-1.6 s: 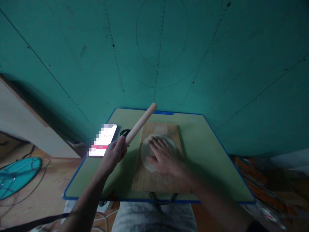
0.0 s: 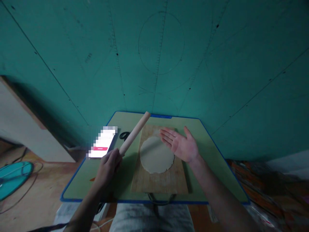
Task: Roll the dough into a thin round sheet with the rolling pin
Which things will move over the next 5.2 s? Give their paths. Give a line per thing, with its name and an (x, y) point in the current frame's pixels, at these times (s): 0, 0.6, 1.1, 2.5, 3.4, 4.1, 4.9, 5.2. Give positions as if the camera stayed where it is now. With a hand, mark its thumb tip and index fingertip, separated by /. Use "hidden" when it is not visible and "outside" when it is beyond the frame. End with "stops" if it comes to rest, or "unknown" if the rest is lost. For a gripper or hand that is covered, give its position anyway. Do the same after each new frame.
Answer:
wooden rolling pin: (129, 140) (144, 152) (145, 153) (148, 152) (151, 151) (150, 151) (150, 157) (150, 160)
left hand: (119, 149)/(119, 162) (133, 152)/(131, 160) (135, 154)/(133, 159) (141, 152)/(144, 150) (135, 153)/(134, 151) (133, 150)/(133, 152) (134, 158)/(133, 162) (137, 155)/(134, 161)
right hand: (182, 126)/(161, 129) (182, 123)/(171, 130) (168, 128)/(165, 128) (160, 152)/(153, 147) (170, 152)/(169, 149) (169, 141)/(170, 144) (173, 148)/(176, 151) (169, 138)/(170, 141)

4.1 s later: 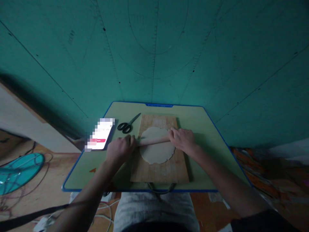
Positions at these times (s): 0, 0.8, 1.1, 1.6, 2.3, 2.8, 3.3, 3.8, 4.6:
wooden rolling pin: (150, 141) (150, 147) (150, 150) (149, 153) (148, 147) (146, 141) (147, 149) (150, 140) (150, 136)
left hand: (132, 141)/(132, 143) (133, 149)/(132, 153) (136, 146)/(133, 152) (131, 151)/(129, 159) (130, 144)/(128, 152) (128, 141)/(127, 147) (130, 149)/(128, 153) (151, 135)/(148, 127) (150, 126)/(147, 122)
right hand: (169, 131)/(171, 134) (173, 138)/(177, 141) (169, 127)/(171, 131) (173, 139)/(169, 130) (172, 136)/(166, 128) (158, 124)/(157, 123) (162, 136)/(159, 127) (160, 127)/(158, 121) (157, 124)/(156, 121)

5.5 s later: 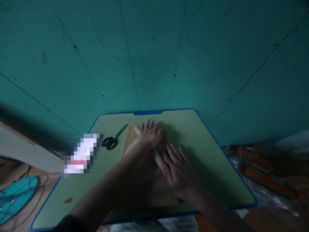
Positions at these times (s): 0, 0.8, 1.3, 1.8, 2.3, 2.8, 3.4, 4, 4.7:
wooden rolling pin: (154, 151) (145, 152) (150, 140) (150, 140) (144, 154) (140, 153) (137, 155) (142, 187) (142, 164)
left hand: (160, 128)/(159, 124) (141, 144)/(142, 135) (153, 127)/(151, 122) (152, 125)/(148, 120) (144, 154)/(141, 142) (134, 150)/(138, 144) (132, 150)/(127, 140) (142, 199)/(135, 174) (141, 169)/(135, 151)
right hand: (163, 164)/(160, 151) (159, 163)/(161, 147) (163, 138)/(166, 132) unknown

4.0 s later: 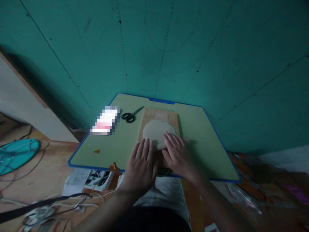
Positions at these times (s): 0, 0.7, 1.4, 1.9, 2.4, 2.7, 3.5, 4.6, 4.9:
wooden rolling pin: (156, 155) (156, 140) (153, 133) (160, 147) (160, 147) (160, 146) (161, 152) (155, 135) (155, 139)
left hand: (157, 161)/(153, 143) (155, 142)/(152, 128) (153, 130)/(150, 122) (159, 157)/(160, 142) (160, 157)/(160, 142) (160, 158)/(160, 142) (161, 169)/(162, 151) (157, 135)/(150, 122) (153, 141)/(152, 132)
right hand: (164, 149)/(162, 136) (163, 135)/(160, 128) (161, 119)/(159, 118) (166, 131)/(164, 121) (165, 134)/(163, 120) (163, 134)/(162, 121) (166, 138)/(161, 133) (163, 116)/(159, 115) (163, 124)/(160, 122)

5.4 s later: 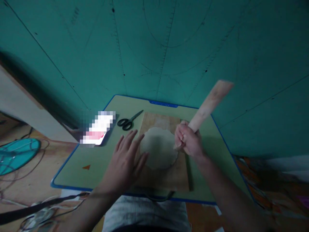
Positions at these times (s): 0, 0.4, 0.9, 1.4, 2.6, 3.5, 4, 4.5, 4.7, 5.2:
wooden rolling pin: (203, 113) (182, 113) (183, 115) (192, 117) (180, 115) (175, 115) (180, 116) (188, 120) (172, 115) (175, 116)
left hand: (145, 152)/(145, 136) (146, 162)/(146, 146) (146, 162)/(146, 146) unknown
right hand: (175, 125)/(180, 135) (161, 124)/(167, 132) (158, 128)/(164, 136) (167, 126)/(172, 134) (159, 129)/(164, 137) (159, 129)/(165, 136) (159, 129)/(165, 136) (164, 129)/(168, 137) (157, 129)/(162, 136) (158, 129)/(163, 136)

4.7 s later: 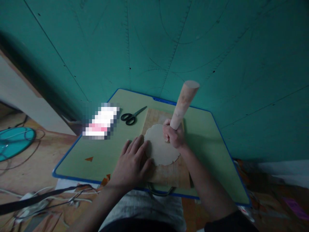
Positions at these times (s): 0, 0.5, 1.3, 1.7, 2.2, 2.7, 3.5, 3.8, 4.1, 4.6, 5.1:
wooden rolling pin: (179, 113) (182, 115) (191, 119) (176, 117) (187, 115) (184, 112) (156, 142) (154, 136) (155, 142) (154, 134) (155, 141)
left hand: (149, 158)/(149, 142) (149, 158)/(150, 142) (148, 157)/(149, 142) (149, 158)/(149, 142) (148, 158)/(149, 142) (146, 156)/(147, 141) (148, 135)/(147, 127) (146, 125)/(146, 120) (148, 133)/(148, 123) (148, 130)/(148, 120) (149, 127)/(150, 118)
right hand: (162, 126)/(167, 133) (163, 126)/(168, 133) (169, 127)/(172, 134) (163, 127)/(168, 134) (166, 126)/(170, 133) (176, 118)/(177, 128) (170, 133)/(167, 126) (166, 122)/(164, 117) (167, 130)/(165, 120) (165, 126)/(163, 117) (164, 127)/(164, 115)

